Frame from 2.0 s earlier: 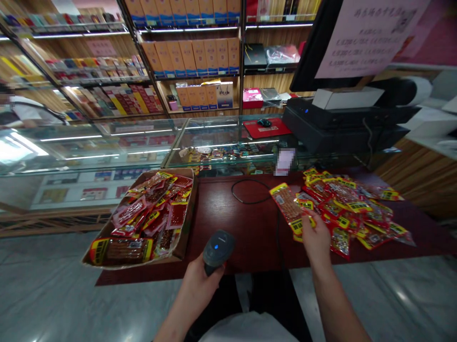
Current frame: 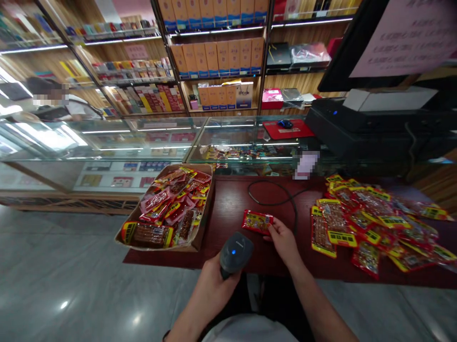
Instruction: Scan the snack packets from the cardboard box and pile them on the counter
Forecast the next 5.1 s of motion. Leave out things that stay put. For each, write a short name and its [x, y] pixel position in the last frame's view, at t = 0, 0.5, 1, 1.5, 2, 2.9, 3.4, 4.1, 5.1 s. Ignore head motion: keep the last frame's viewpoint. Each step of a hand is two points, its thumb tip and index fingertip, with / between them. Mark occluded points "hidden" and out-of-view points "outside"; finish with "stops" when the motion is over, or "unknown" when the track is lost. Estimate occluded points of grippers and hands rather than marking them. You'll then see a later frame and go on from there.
handheld barcode scanner: [235, 255] [237, 245] [240, 251] [243, 252] [246, 251] [212, 264] [213, 266] [229, 255] [247, 262]
small red snack packet: [258, 222] [260, 212] [259, 213] [259, 213] [289, 211] [346, 208] stops
slim clear snack packet: [184, 226] [184, 226] [184, 226] [184, 226] [184, 226] [183, 221] [182, 211] [259, 228] [255, 231]
left hand: [237, 269]/[240, 269] [245, 261]/[243, 264] [243, 269]/[244, 272] [246, 269]/[246, 270] [252, 265]/[249, 270] [222, 278]/[220, 285] [226, 280]/[223, 287] [235, 270]/[235, 273] [250, 283]/[252, 283]
right hand: [266, 223]/[265, 217] [261, 227]/[263, 223] [254, 227]/[259, 221] [259, 226]/[264, 221] unknown

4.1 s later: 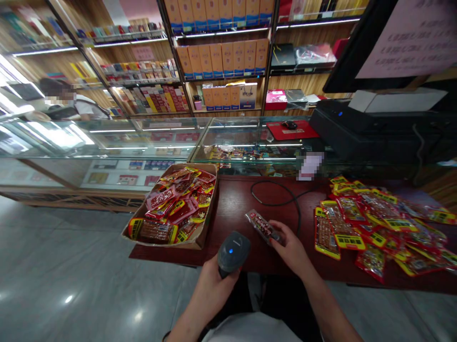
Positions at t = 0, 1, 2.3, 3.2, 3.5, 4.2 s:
handheld barcode scanner: [233, 253] [251, 260] [249, 247] [214, 259] [218, 257] [227, 260]
slim clear snack packet: [263, 227] [258, 230] hidden [358, 214] stops
left hand: [239, 267]/[238, 271] [254, 280]/[256, 280] [251, 263]/[252, 264] [218, 274]/[220, 274] [220, 276]/[223, 274] [233, 281]/[232, 284]

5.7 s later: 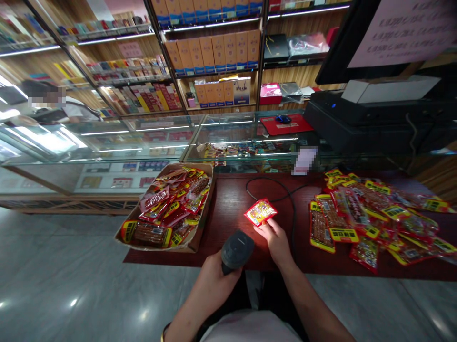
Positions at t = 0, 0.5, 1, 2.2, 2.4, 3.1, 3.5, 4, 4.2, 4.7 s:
handheld barcode scanner: [236, 251] [241, 241] [243, 245] [243, 236] [245, 233] [243, 244] [250, 248] [230, 264] [220, 267] [222, 264]
small red snack packet: [260, 212] [259, 214] [259, 213] [258, 215] [258, 214] [294, 201] [327, 201] [368, 202] stops
left hand: [237, 268]/[241, 267] [244, 255]/[246, 255] [243, 260]/[246, 260] [240, 252]/[245, 249] [242, 247]/[246, 245] [242, 262]/[246, 262] [246, 266]/[252, 265] [225, 285]/[236, 277] [214, 291]/[228, 279] [218, 285]/[227, 278]
right hand: [261, 221]/[257, 217] [261, 222]/[256, 220] [261, 221]/[256, 218] [262, 225]/[256, 221] [261, 223]/[255, 222] [298, 211]/[294, 205] unknown

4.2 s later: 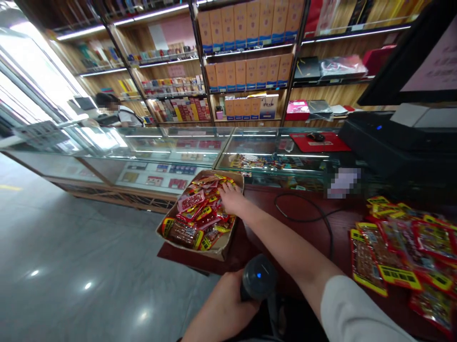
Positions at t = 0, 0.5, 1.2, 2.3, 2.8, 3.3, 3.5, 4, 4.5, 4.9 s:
handheld barcode scanner: [258, 279] [260, 276] [260, 256] [273, 253] [277, 256] [277, 260] [275, 261] [265, 267] [256, 277] [262, 263]
slim clear snack packet: hidden [265, 192] [298, 235] outside hidden hidden hidden hidden hidden hidden
small red snack packet: hidden hidden hidden hidden hidden hidden hidden hidden [230, 198] [283, 239]
left hand: [254, 303]/[268, 295] [257, 297]/[266, 293] [268, 271]/[265, 276] [284, 271]/[276, 274] [284, 273]/[280, 276] [284, 277]/[279, 281] [282, 278]/[278, 283] [267, 286]/[272, 284] [253, 302]/[265, 295] [267, 281]/[264, 283]
right hand: [225, 206]/[217, 190] [260, 198]/[254, 193] [305, 238]/[304, 233] outside [396, 251]/[400, 236] [398, 229]/[407, 220] [397, 227]/[407, 219] [246, 208]/[242, 200] [236, 199]/[231, 198] [282, 256]/[277, 242]

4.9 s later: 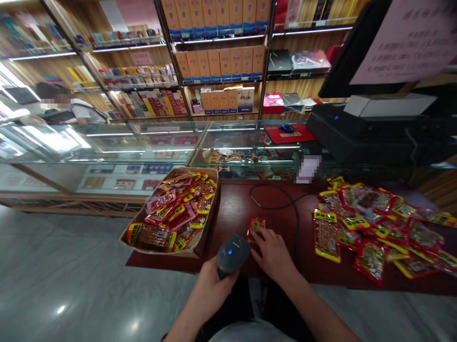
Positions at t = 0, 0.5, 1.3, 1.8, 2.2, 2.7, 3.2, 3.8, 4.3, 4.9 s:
handheld barcode scanner: [233, 256] [235, 260] [246, 267] [259, 261] [256, 264] [261, 259] [260, 257] [254, 254] [260, 280] [251, 283]
small red snack packet: [256, 229] [258, 225] [271, 226] [272, 230] [274, 229] [276, 229] [270, 225] [351, 214] stops
left hand: [237, 272]/[235, 274] [238, 277]/[240, 276] [241, 291]/[251, 284] [253, 280]/[262, 276] [249, 286]/[261, 280] [253, 279]/[263, 273] [252, 276]/[261, 269] [252, 270]/[257, 269] [247, 302]/[267, 295] [238, 305]/[261, 291]
right hand: [255, 245]/[250, 233] [259, 227]/[258, 213] [278, 218]/[276, 215] [279, 221]/[277, 218] [282, 219]/[280, 217] [282, 221]/[279, 216] [275, 219]/[269, 214] [359, 207]/[364, 201] [210, 210]/[203, 200] [199, 205]/[198, 207]

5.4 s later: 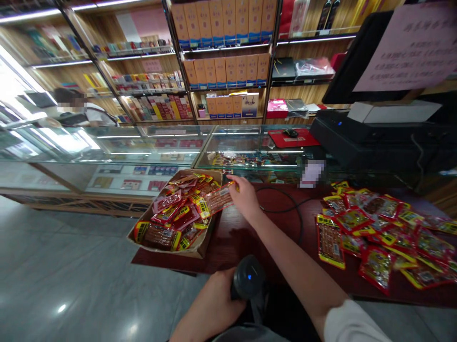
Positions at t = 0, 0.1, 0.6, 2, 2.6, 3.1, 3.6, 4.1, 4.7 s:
handheld barcode scanner: [248, 279] [246, 276] [243, 256] [248, 254] [237, 281] [233, 272] [233, 257] [235, 252] [237, 252]
long yellow-ended snack packet: [216, 199] [232, 206] [260, 229] [343, 222] stops
long yellow-ended snack packet: hidden hidden hidden hidden hidden [203, 201] [261, 219] [267, 225] [271, 224]
left hand: [237, 304]/[253, 293] [237, 300]/[250, 290] [243, 271]/[247, 272] [247, 270]/[252, 273] [236, 302]/[255, 292] [230, 294]/[242, 289] [237, 272]/[236, 277] [244, 267]/[240, 271] [244, 266]/[240, 271]
right hand: [232, 187]/[225, 180] [251, 194]/[245, 187] [276, 236]/[276, 220] [339, 220]/[360, 210] [198, 212]/[196, 195] [201, 202]/[200, 202] [268, 219]/[271, 219] [274, 229]/[276, 228] [280, 228]/[282, 228]

